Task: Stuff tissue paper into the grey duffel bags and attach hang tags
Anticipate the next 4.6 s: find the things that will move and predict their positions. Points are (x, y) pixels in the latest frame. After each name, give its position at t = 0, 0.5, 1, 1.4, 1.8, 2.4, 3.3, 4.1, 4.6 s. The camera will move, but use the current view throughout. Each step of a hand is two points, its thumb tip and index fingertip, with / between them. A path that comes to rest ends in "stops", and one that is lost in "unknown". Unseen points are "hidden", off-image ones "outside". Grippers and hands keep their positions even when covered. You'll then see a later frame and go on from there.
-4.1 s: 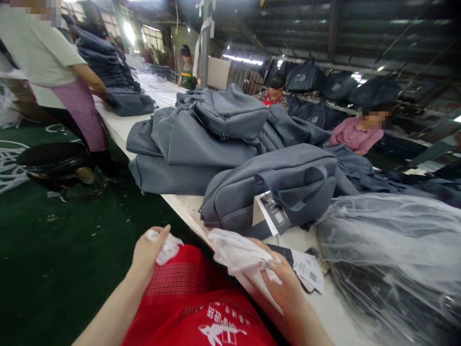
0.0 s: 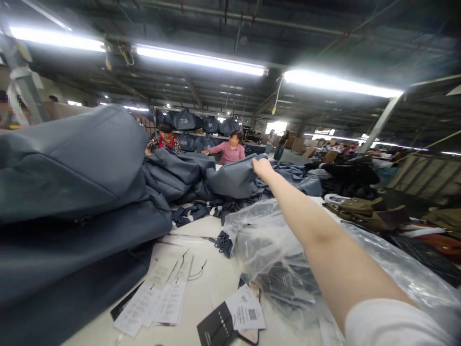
grey duffel bag: hidden (253, 197) (248, 217) (170, 262) outside outside outside (146, 342) outside
small crumpled white tissue: hidden (114, 330) (87, 316) outside outside outside outside outside hidden

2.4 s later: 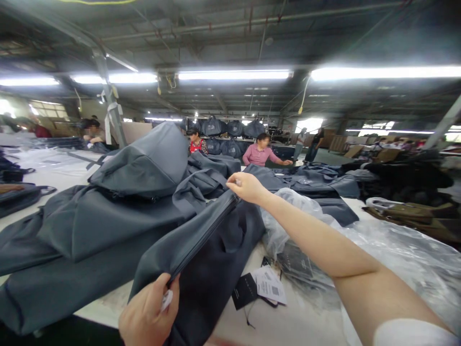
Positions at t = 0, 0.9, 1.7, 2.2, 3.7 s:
grey duffel bag: (202, 258) (204, 266) (207, 254) (200, 264) (213, 266)
small crumpled white tissue: (167, 299) (168, 315) (170, 306) hidden (142, 234)
left hand: (174, 276)/(170, 275) (179, 289)/(172, 290) (175, 293)/(171, 289) (183, 300)/(183, 302) (155, 224)/(147, 240)
right hand: (228, 185)/(228, 185) (245, 209)/(248, 210) (179, 313)/(185, 312) (207, 269)/(206, 264) (241, 314)/(253, 321)

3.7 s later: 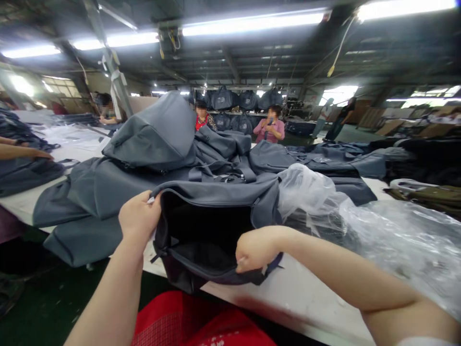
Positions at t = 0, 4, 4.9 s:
grey duffel bag: (216, 231) (190, 227) (186, 240)
small crumpled white tissue: (151, 200) (165, 289) (149, 297)
bundled grey shoulder strap: hidden (261, 181) (148, 201)
left hand: (162, 192)/(156, 205) (178, 276)/(177, 272) (156, 283)/(154, 266)
right hand: (240, 269)/(251, 276) (266, 171)/(268, 178) (139, 212)/(163, 208)

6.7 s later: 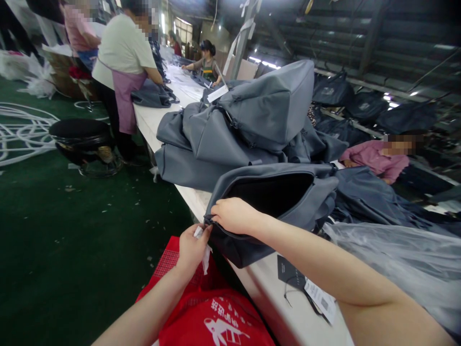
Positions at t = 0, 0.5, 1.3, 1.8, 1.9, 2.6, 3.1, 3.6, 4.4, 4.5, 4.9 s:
grey duffel bag: (270, 210) (269, 209) (287, 216) (282, 223) (283, 226) (288, 230) (294, 226) (292, 234) (284, 236) (290, 232) (290, 216)
small crumpled white tissue: (202, 244) (201, 243) (225, 215) (241, 195) (239, 195) (247, 202) (243, 177) (341, 205) (309, 204) (293, 200) (199, 236)
bundled grey shoulder strap: hidden hidden (247, 235) (270, 239) (270, 239) (270, 239) (270, 239) (270, 239) (270, 239) hidden hidden
left hand: (211, 226)/(209, 231) (208, 226)/(206, 233) (246, 194)/(239, 197) (256, 202)/(249, 201) (255, 202)/(247, 203) (266, 206)/(252, 210) (261, 184)/(246, 161) (353, 210)/(348, 194) (339, 194)/(337, 193) (321, 194)/(321, 194) (220, 212)/(211, 210)
right hand: (213, 217)/(218, 218) (217, 224)/(218, 222) (252, 231)/(241, 215) (269, 238)/(268, 234) (272, 240)/(269, 235) (297, 254)/(287, 239) (319, 236)/(316, 228) (372, 233)/(361, 231) (330, 197)/(335, 193) (337, 192)/(341, 189) (337, 181)/(339, 181)

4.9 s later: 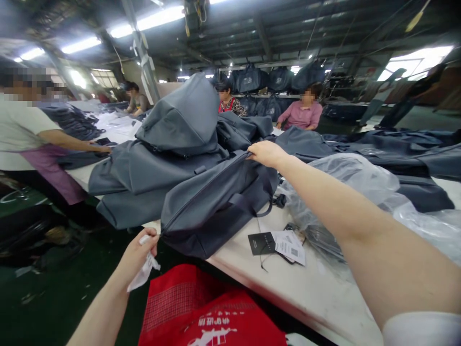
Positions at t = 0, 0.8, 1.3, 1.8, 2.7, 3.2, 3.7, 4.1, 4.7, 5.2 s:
small crumpled white tissue: (144, 267) (186, 266) (240, 275) (225, 268) (271, 226) (242, 236) (238, 241) (223, 259) (226, 258) (242, 255)
black and white hang tag set: (274, 244) (274, 244) (274, 244) (274, 242) (289, 256) (256, 251) (250, 262) (243, 270) (247, 261) (257, 250)
left hand: (158, 234)/(155, 236) (191, 242)/(188, 241) (250, 282)/(251, 275) (226, 271)/(229, 277) (279, 244)/(276, 213) (252, 242)/(252, 243) (249, 249)/(250, 249) (243, 258)/(239, 260) (243, 249)/(241, 250) (248, 236)/(247, 238)
right hand: (246, 156)/(251, 155) (227, 255)/(223, 251) (234, 289)/(231, 289) (275, 262)/(266, 251) (298, 214)/(297, 216) (272, 255)/(273, 237) (267, 262)/(256, 258) (272, 253)/(262, 256) (276, 234)/(273, 232) (267, 237)/(260, 244)

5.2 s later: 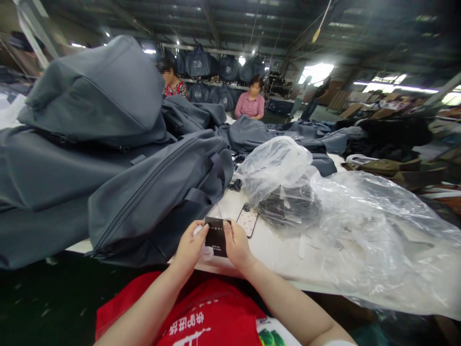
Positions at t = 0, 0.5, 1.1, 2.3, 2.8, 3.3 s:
grey duffel bag: (162, 200) (162, 200) (162, 200) (174, 189) stops
small crumpled white tissue: (203, 245) (196, 222) (158, 289) (164, 226) (157, 203) (164, 209)
black and white hang tag set: (217, 236) (228, 223) (173, 277) (141, 198) (167, 217) (195, 217)
left hand: (207, 225)/(207, 227) (207, 218)/(208, 214) (186, 253)/(188, 251) (194, 198)/(185, 185) (181, 182)/(180, 185) (179, 186)/(183, 187)
right hand: (225, 221)/(219, 229) (237, 214)/(234, 222) (204, 206)/(203, 219) (191, 174)/(194, 179) (206, 194)/(201, 206) (165, 291)/(157, 240)

